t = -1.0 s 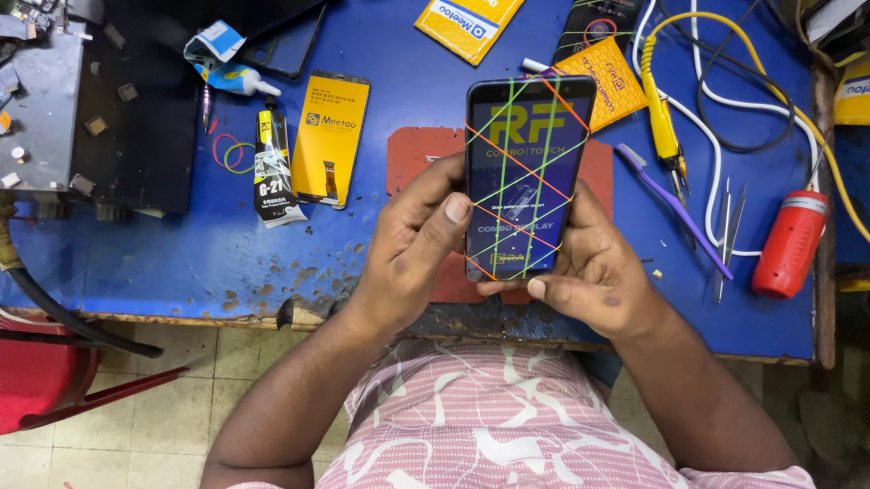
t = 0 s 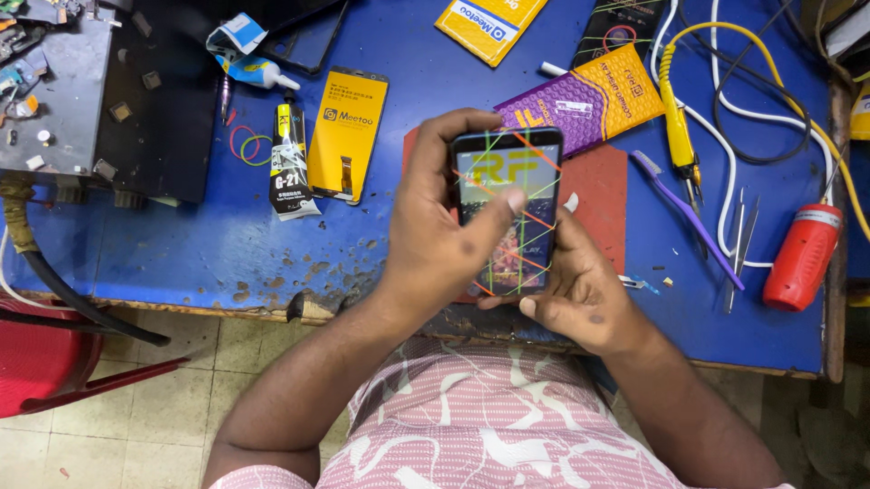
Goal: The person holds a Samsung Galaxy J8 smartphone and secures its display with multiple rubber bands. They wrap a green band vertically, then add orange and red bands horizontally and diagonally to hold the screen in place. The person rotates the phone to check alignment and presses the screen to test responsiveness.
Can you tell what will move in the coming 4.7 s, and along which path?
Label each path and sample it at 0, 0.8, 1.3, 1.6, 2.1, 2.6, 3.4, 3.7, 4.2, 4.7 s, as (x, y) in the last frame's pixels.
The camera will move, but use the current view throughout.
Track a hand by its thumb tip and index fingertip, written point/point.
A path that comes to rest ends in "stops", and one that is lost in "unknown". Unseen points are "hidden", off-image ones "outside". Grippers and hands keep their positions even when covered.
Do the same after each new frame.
smartphone wrapped in rubber bands: (507, 212) (504, 225) (526, 213) (526, 213) (503, 223) (532, 206) (528, 198) (526, 195) (514, 196) (519, 197)
left hand: (520, 190)/(489, 118) (497, 178)/(476, 149) (522, 233)/(494, 124) (502, 235)/(489, 127) (493, 183)/(477, 150) (515, 240)/(479, 118) (489, 250)/(471, 129) (496, 252)/(471, 129) (482, 248)/(460, 125) (479, 255)/(461, 130)
right hand: (534, 302)/(518, 201) (517, 301)/(516, 215) (535, 292)/(534, 198) (537, 291)/(531, 204) (518, 294)/(518, 220) (542, 283)/(538, 206) (552, 249)/(545, 197) (521, 257)/(540, 205) (558, 248)/(537, 193) (556, 251)/(541, 194)

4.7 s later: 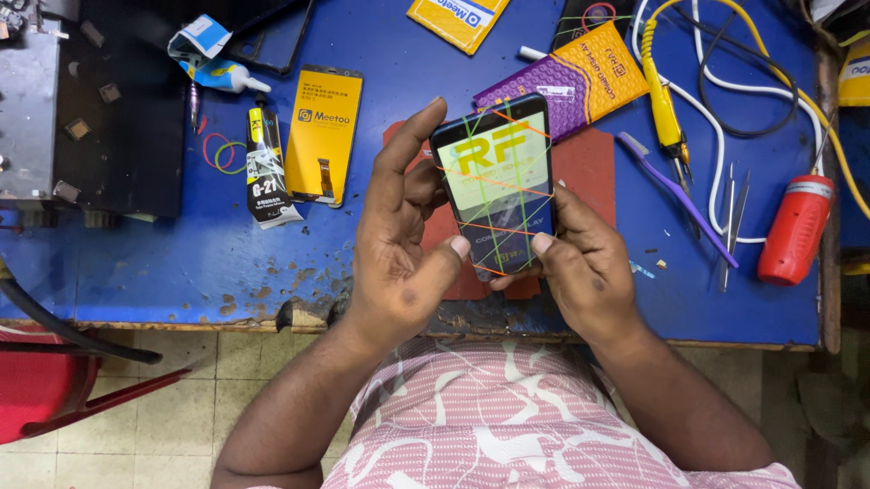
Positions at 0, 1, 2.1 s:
left hand: (456, 250)/(425, 120) (486, 220)/(438, 100) (463, 212)/(444, 106)
right hand: (539, 238)/(521, 180) (533, 261)/(513, 196) (530, 276)/(512, 194)

